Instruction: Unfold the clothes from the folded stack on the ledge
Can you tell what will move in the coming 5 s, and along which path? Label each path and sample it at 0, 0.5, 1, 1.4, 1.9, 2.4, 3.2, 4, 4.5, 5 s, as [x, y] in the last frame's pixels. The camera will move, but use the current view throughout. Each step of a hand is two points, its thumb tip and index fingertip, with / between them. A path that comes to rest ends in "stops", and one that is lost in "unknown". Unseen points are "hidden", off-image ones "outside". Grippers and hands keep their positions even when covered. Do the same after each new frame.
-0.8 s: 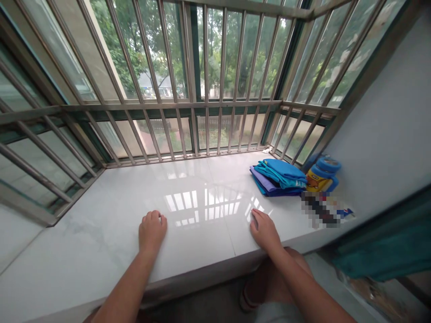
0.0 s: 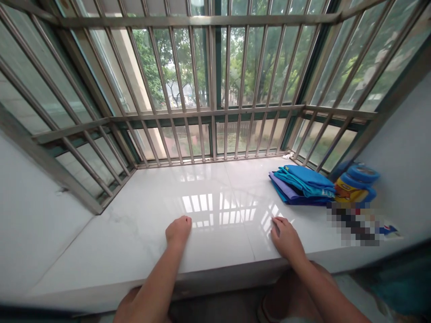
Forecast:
royal blue shirt with white lettering: [310, 177] [310, 177] [310, 177] [306, 174] [242, 176] [208, 186] [212, 187] [214, 190] [210, 185] [210, 202]
left hand: [186, 218]/[186, 224] [187, 217]/[187, 225] [185, 216]/[183, 227] [209, 190]/[209, 193] [211, 183]/[218, 187] [203, 188]/[202, 184] [212, 187]/[215, 187] [199, 183]/[207, 181] [191, 185]/[196, 180] [186, 187]/[193, 184]
right hand: [274, 227]/[271, 219] [275, 227]/[272, 219] [285, 213]/[280, 210] [303, 178]/[305, 184] [234, 178]/[235, 182] [215, 182]/[217, 187] [212, 180]/[214, 182] [214, 189]/[213, 184] [216, 180]/[212, 181] [211, 197]/[210, 187]

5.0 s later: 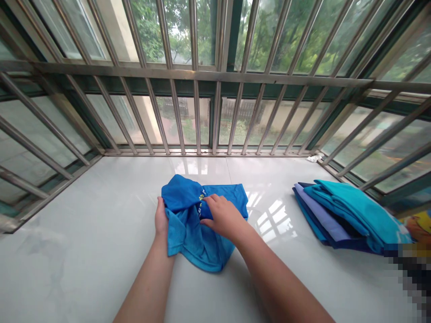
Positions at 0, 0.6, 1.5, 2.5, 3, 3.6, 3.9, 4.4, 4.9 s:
royal blue shirt with white lettering: [199, 224] [217, 235] [208, 231] [207, 218] [213, 213] [157, 185] [109, 205] stops
turquoise shirt with white print: [357, 211] [357, 211] [357, 211] [357, 211] [357, 211] [357, 211] [357, 211] [346, 197] [214, 204]
left hand: [163, 197]/[177, 190] [210, 215]/[212, 214] [196, 211]/[196, 204] unknown
right hand: [201, 220]/[202, 201] [225, 179]/[220, 187] [228, 184]/[224, 188] [223, 188]/[217, 169] [229, 200]/[227, 201] [145, 197]/[160, 172] [217, 184]/[217, 176] [343, 193]/[344, 200] [199, 219]/[196, 202]

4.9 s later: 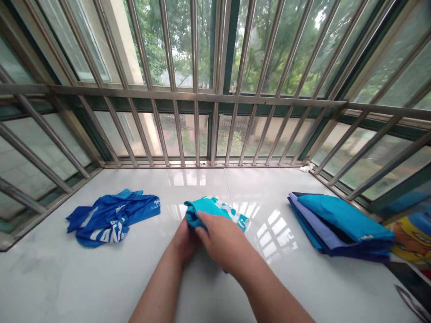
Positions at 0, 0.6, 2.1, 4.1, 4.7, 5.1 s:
turquoise shirt with white print: [214, 214] [214, 227] [214, 230] [200, 209] [234, 219] [187, 198]
left hand: [194, 203]/[213, 208] [196, 213]/[207, 213] [165, 201]/[184, 194] [190, 207]/[201, 203] [199, 217]/[208, 215] [209, 242]/[227, 231]
right hand: [201, 229]/[197, 213] [192, 228]/[200, 202] [221, 264]/[206, 256] [215, 200]/[219, 172] [235, 201]/[237, 205] [197, 211]/[194, 197]

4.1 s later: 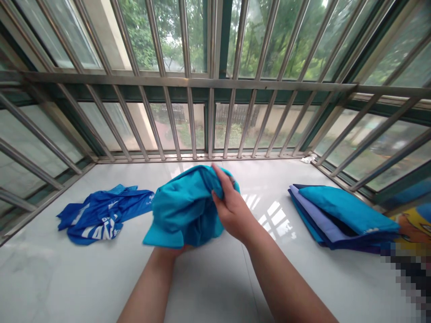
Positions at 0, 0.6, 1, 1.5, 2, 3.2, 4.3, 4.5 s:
turquoise shirt with white print: [191, 206] [231, 214] [173, 195] [93, 246] [93, 252] stops
azure shirt with white logo: [345, 210] [345, 210] [345, 210] [345, 210] [345, 210] [193, 224] [204, 221] [204, 219]
left hand: [184, 202]/[197, 198] [193, 213]/[203, 211] [203, 240]/[223, 227] [128, 212]/[128, 201] [174, 202]/[182, 199] unknown
right hand: [209, 196]/[213, 165] [232, 196]/[235, 199] [188, 208]/[186, 193] [287, 176]/[277, 177] [320, 193]/[315, 191] [185, 233]/[194, 196] [215, 221]/[212, 204] [225, 206]/[226, 207]

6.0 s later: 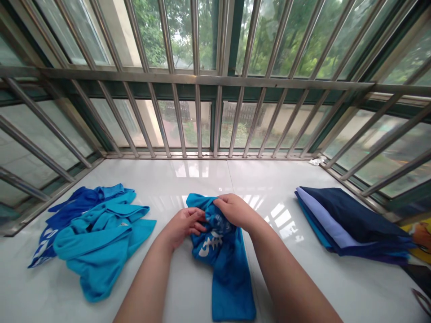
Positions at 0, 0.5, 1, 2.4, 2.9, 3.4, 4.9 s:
azure shirt with white logo: [221, 247] [226, 229] [207, 218] [198, 220] [216, 187] [127, 222] [125, 228]
navy shirt with patterned panel: [352, 214] [352, 214] [352, 214] [352, 214] [352, 214] [352, 214] [239, 179]
left hand: [203, 211]/[203, 217] [204, 214]/[204, 211] [171, 198]/[179, 193] [195, 212]/[197, 204] [208, 268]/[226, 254] [154, 192]/[156, 188] [186, 194]/[198, 195]
right hand: [212, 200]/[219, 212] [263, 166]/[260, 174] [221, 212]/[216, 185] [211, 221]/[198, 202] [226, 181]/[230, 176] [249, 165]/[243, 170] [226, 199]/[242, 226]

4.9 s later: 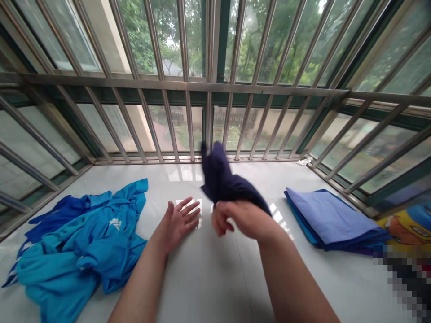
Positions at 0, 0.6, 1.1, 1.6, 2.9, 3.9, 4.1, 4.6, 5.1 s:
navy shirt with patterned panel: [226, 182] [186, 266] [218, 216] [198, 236] [207, 240] [190, 229] [214, 186] [183, 183] [127, 200]
right hand: [214, 201]/[230, 228] [182, 243]/[181, 240] [248, 171]/[247, 176] [204, 212]/[212, 210] [222, 195]/[223, 182] [193, 227]/[193, 200] [220, 186]/[224, 177] [205, 192]/[206, 177] [307, 177]/[292, 186]

